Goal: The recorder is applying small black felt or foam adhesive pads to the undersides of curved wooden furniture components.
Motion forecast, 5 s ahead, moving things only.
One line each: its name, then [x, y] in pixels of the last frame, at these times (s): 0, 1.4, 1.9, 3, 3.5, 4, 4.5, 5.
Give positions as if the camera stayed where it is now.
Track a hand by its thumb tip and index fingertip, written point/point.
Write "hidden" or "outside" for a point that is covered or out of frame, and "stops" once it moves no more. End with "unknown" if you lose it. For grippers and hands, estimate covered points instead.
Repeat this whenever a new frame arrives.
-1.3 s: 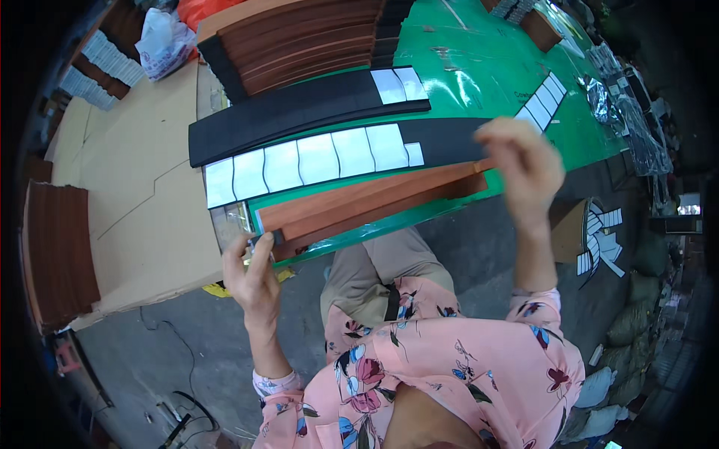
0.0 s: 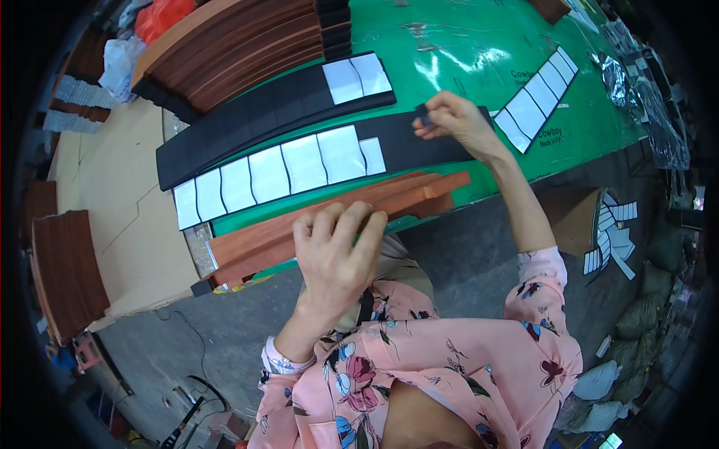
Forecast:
curved wooden furniture piece: [337, 228] [333, 234] [319, 237] [318, 228] [295, 151] [313, 158] stops
curved wooden furniture piece: [286, 230] [286, 230] [286, 230] [286, 230] [286, 230] [286, 230] [315, 244] [299, 248]
small black adhesive pad: [422, 114] [470, 152] [403, 128] [460, 128] [425, 72] [485, 132] [482, 156] [287, 258]
left hand: [371, 230]/[380, 214] [425, 203]/[423, 186] [401, 219]/[400, 183] [215, 275]/[205, 260] [199, 201]/[188, 188] [219, 269]/[213, 253] [229, 292]/[211, 280] [241, 284]/[225, 267]
right hand: [430, 114]/[423, 112] [477, 166]/[471, 149] [414, 132]/[407, 122] [466, 139]/[459, 125] [432, 83]/[425, 72] [479, 140]/[474, 124] [483, 167]/[481, 151] [304, 261]/[292, 241]

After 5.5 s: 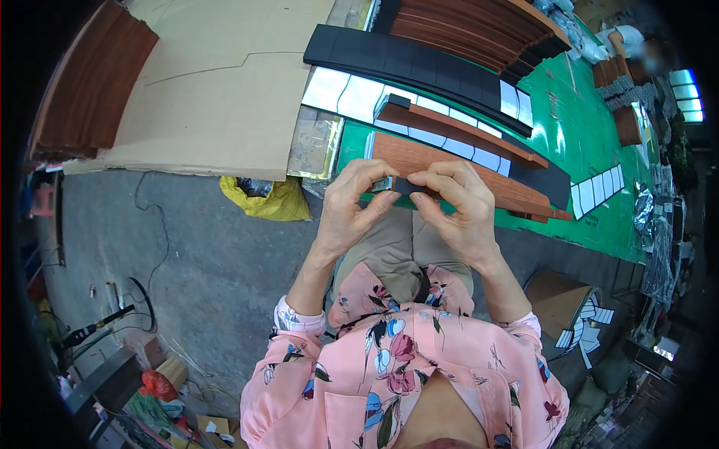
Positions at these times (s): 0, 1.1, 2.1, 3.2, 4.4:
curved wooden furniture piece: [470, 131] [470, 131] [470, 131] [470, 131] [493, 172]
small black adhesive pad: [402, 185] [400, 184] [390, 178] [406, 158] [406, 158]
left hand: [395, 196]/[390, 173] [396, 196]/[392, 172] [364, 183]/[362, 159] [373, 100]/[382, 86] [353, 145]/[353, 127]
right hand: [418, 200]/[418, 180] [415, 198]/[415, 177] [562, 220]/[568, 208] [533, 151]/[529, 145] [564, 206]/[558, 195]

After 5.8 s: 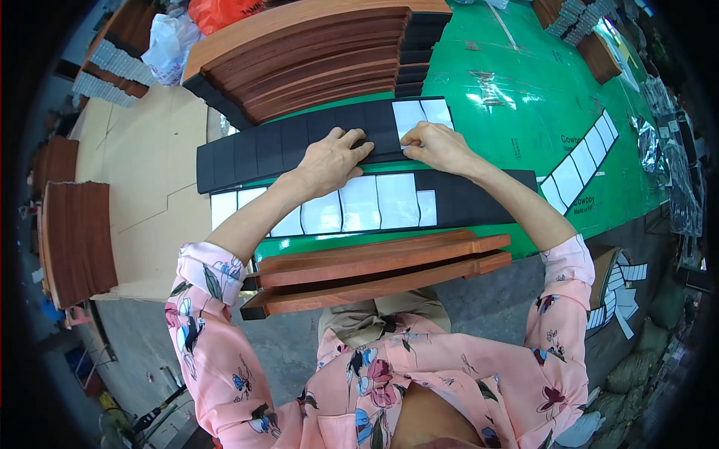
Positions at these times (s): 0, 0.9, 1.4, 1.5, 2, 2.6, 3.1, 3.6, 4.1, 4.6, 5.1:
small black adhesive pad: [385, 150] [382, 153] [420, 178] [413, 182] [437, 226] [507, 240] [499, 246] [487, 245] stops
left hand: [358, 173]/[370, 145] [358, 184]/[368, 148] [366, 168]/[370, 153] [372, 172]/[373, 163] [412, 227]/[406, 224] [486, 239]/[473, 229] [461, 250]/[460, 234] [465, 248]/[462, 236] [466, 249]/[463, 236] [465, 250]/[461, 236] [464, 247]/[474, 236]
right hand: [411, 150]/[410, 140] [389, 149]/[392, 134] [439, 182]/[443, 158] [435, 189]/[439, 166] [469, 236]/[462, 202] [510, 250]/[519, 246] [511, 248]/[511, 237] [501, 246]/[500, 236] [501, 245]/[499, 235] [500, 246]/[497, 235] [500, 243]/[495, 228]

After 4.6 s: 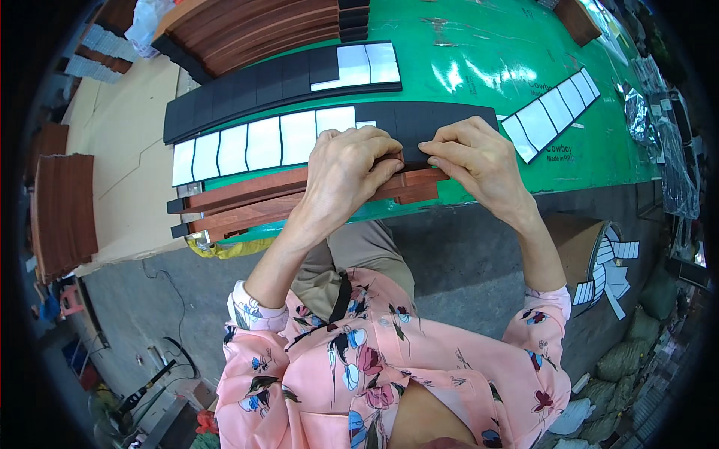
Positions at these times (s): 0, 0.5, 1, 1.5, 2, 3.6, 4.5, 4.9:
small black adhesive pad: [415, 156] [420, 159] [431, 159] [425, 159] stops
small black adhesive pad: hidden hidden hidden hidden [323, 83] [428, 179] [421, 178] [430, 174]
left hand: [397, 168]/[391, 153] [394, 163]/[403, 149] [401, 169]/[407, 156] [392, 180]/[411, 154] [392, 190]/[404, 160] [404, 190]/[399, 173] [402, 191]/[399, 171] [404, 187]/[407, 168]
right hand: [439, 164]/[431, 148] [440, 162]/[431, 143] [450, 165]/[446, 150] [374, 92]/[366, 83] [340, 85]/[341, 80] [448, 184]/[444, 168] [447, 181]/[441, 166] [454, 179]/[452, 161]

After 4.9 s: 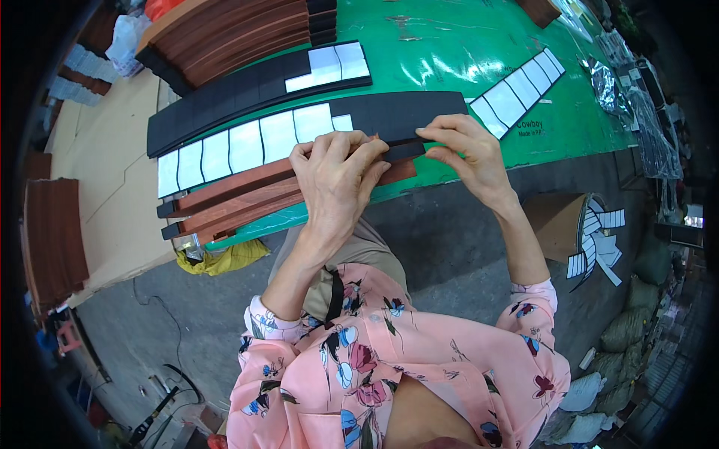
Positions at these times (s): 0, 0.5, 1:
left hand: [382, 168]/[382, 147] [382, 163]/[382, 149] [368, 176]/[389, 155]

